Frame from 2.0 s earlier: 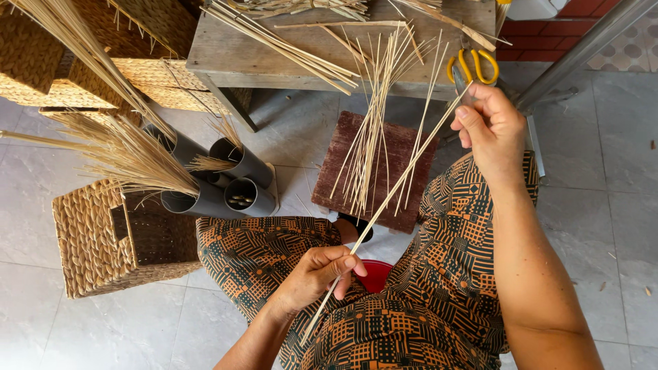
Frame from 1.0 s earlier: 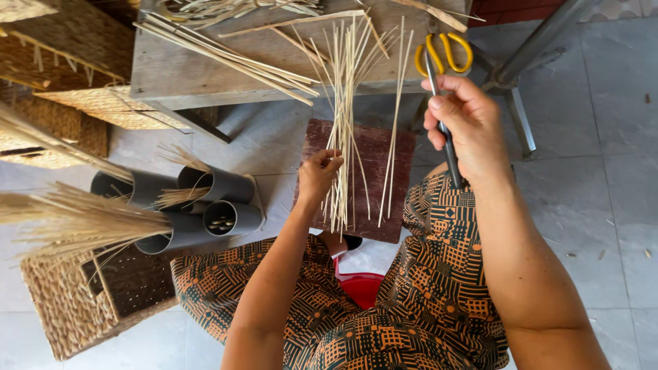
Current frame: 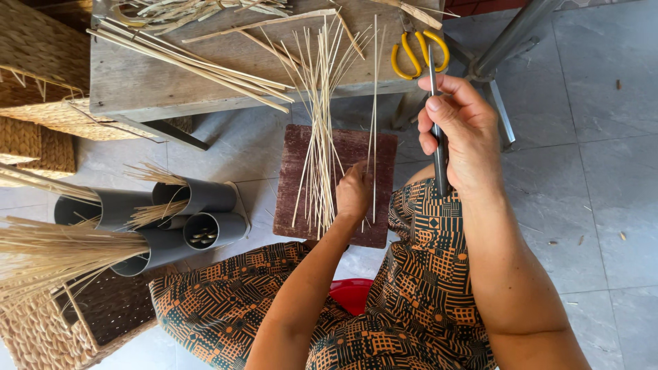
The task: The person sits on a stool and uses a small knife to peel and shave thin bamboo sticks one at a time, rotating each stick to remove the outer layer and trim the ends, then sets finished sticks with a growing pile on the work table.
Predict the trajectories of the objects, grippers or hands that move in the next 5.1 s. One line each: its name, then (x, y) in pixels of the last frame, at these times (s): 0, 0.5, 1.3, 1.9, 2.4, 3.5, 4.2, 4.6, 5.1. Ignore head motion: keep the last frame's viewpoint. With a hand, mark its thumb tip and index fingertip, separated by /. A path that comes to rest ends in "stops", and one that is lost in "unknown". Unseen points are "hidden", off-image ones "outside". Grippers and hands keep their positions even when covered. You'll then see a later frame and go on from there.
small black-handled knife: (437, 123) (419, 151) (368, 249) (370, 312) (357, 328) (349, 329) stops
thin bamboo stick: (372, 128) (300, 138) (271, 270) (293, 356) outside outside stops
left hand: (373, 163)/(368, 150) (343, 171)/(342, 162) (326, 270)/(331, 247) (321, 280)/(321, 269) (310, 287)/(301, 281) (309, 293)/(299, 290) (313, 292)/(303, 292) stops
right hand: (431, 99)/(425, 84) (393, 135)/(384, 122) (340, 248)/(347, 263) (370, 312)/(343, 257) (357, 312)/(319, 270) (348, 314)/(317, 274) (350, 314)/(318, 277) (349, 309)/(318, 272) (347, 310)/(320, 278)

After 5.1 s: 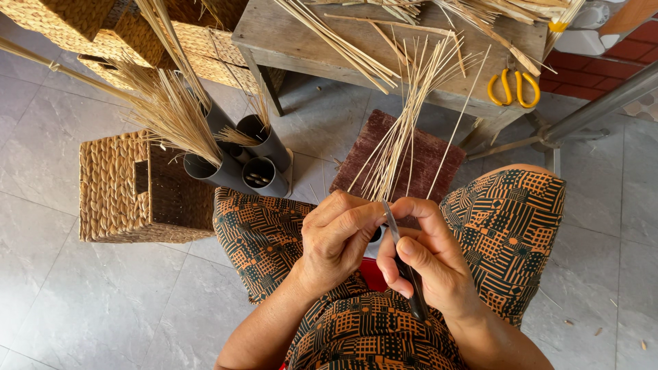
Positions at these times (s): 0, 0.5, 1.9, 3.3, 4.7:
small black-handled knife: (403, 260) (400, 255) (388, 249) (396, 266) (392, 264)
thin bamboo stick: (381, 212) (376, 212) (329, 180) (367, 215) (366, 216)
left hand: (383, 216)/(384, 207) (378, 214)/(376, 211) (318, 151)/(326, 133) (369, 223)/(368, 204) (365, 222)/(366, 208)
right hand: (409, 238)/(390, 210) (406, 235)/(385, 203) (355, 230)/(352, 232) (401, 244)/(379, 208) (394, 243)/(375, 212)

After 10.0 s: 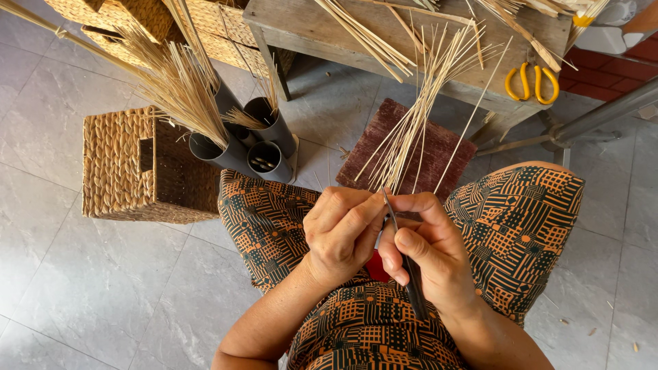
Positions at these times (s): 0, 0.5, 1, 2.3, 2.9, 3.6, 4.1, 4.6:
small black-handled knife: (404, 255) (411, 254) (410, 251) (449, 174) (448, 177) (424, 218) (424, 239) (422, 223)
thin bamboo stick: (385, 203) (382, 203) (378, 202) (440, 145) (436, 144) (390, 139) (381, 138) (380, 217)
left hand: (386, 203)/(382, 194) (384, 204)/(377, 196) (378, 203)/(373, 199) (401, 243)/(408, 243) (400, 243)/(403, 247) (389, 227)/(391, 233) (372, 213)/(375, 223) (380, 220)/(374, 209)
right hand: (407, 233)/(391, 202) (419, 223)/(388, 201) (416, 219)/(385, 194) (435, 149)/(425, 159) (434, 154)/(419, 162) (399, 202)/(398, 215) (387, 241)/(387, 231) (386, 217)/(385, 216)

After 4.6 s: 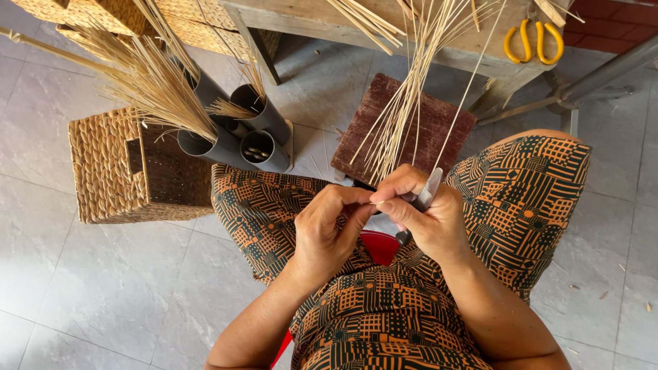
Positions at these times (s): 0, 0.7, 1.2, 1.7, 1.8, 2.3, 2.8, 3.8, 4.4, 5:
small black-handled knife: (418, 206) (417, 198) (406, 220) (396, 234) (395, 233) (396, 234) (394, 234) (391, 230) (387, 231) (386, 227)
thin bamboo stick: (374, 202) (377, 192) (370, 190) stops
left hand: (375, 206)/(367, 195) (374, 202)/(369, 198) (370, 202)/(366, 192) (372, 202)/(368, 188) (372, 203)/(368, 189) (372, 203)/(368, 191) (368, 199)/(367, 188) (360, 195)/(361, 186) stops
right hand: (381, 202)/(380, 200) (386, 185)/(380, 187) (417, 192)/(370, 166) (398, 210)/(376, 181) (398, 210)/(376, 183) (395, 212)/(376, 185) (393, 212)/(375, 187) (385, 204)/(371, 188) (381, 206)/(368, 188) (380, 204)/(367, 188)

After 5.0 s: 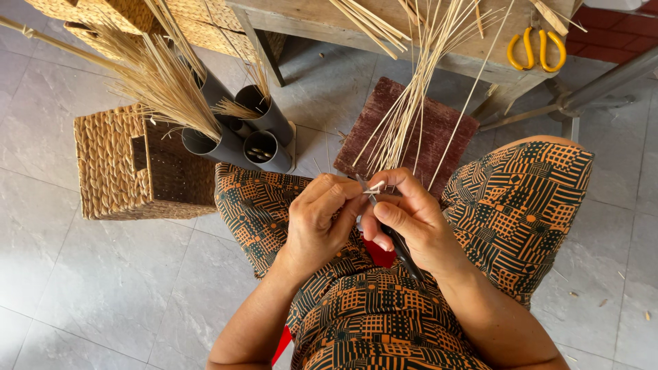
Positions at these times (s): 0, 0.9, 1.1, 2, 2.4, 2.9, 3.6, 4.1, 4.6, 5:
small black-handled knife: (389, 228) (441, 169) (468, 157) (488, 113) (524, 121) (524, 95) (527, 108) (543, 110) (441, 188) (426, 224)
thin bamboo stick: (373, 189) (460, 113) (461, 134) (425, 171) (395, 187) (380, 129) hidden hidden hidden hidden
thin bamboo stick: (470, 96) (470, 96) (470, 96) (470, 96) (470, 96) (470, 96) (470, 96) (478, 117) (368, 108) (342, 124)
left hand: (364, 196)/(363, 186) (358, 233)/(353, 247) (351, 259)/(344, 272) (383, 215)/(394, 227) (360, 223)/(370, 236) (391, 124)/(388, 122) (441, 173)/(449, 154) (448, 166)/(465, 141) (387, 151)/(392, 142) (354, 162)/(347, 137)
right hand: (383, 205)/(370, 189) (428, 166)/(431, 138) (465, 137)/(467, 115) (479, 117)/(480, 97) (526, 87)/(526, 70) (534, 54)/(526, 44) (548, 71)/(532, 63) (574, 71)/(561, 63) (409, 154)/(401, 148) (394, 192)/(395, 208)

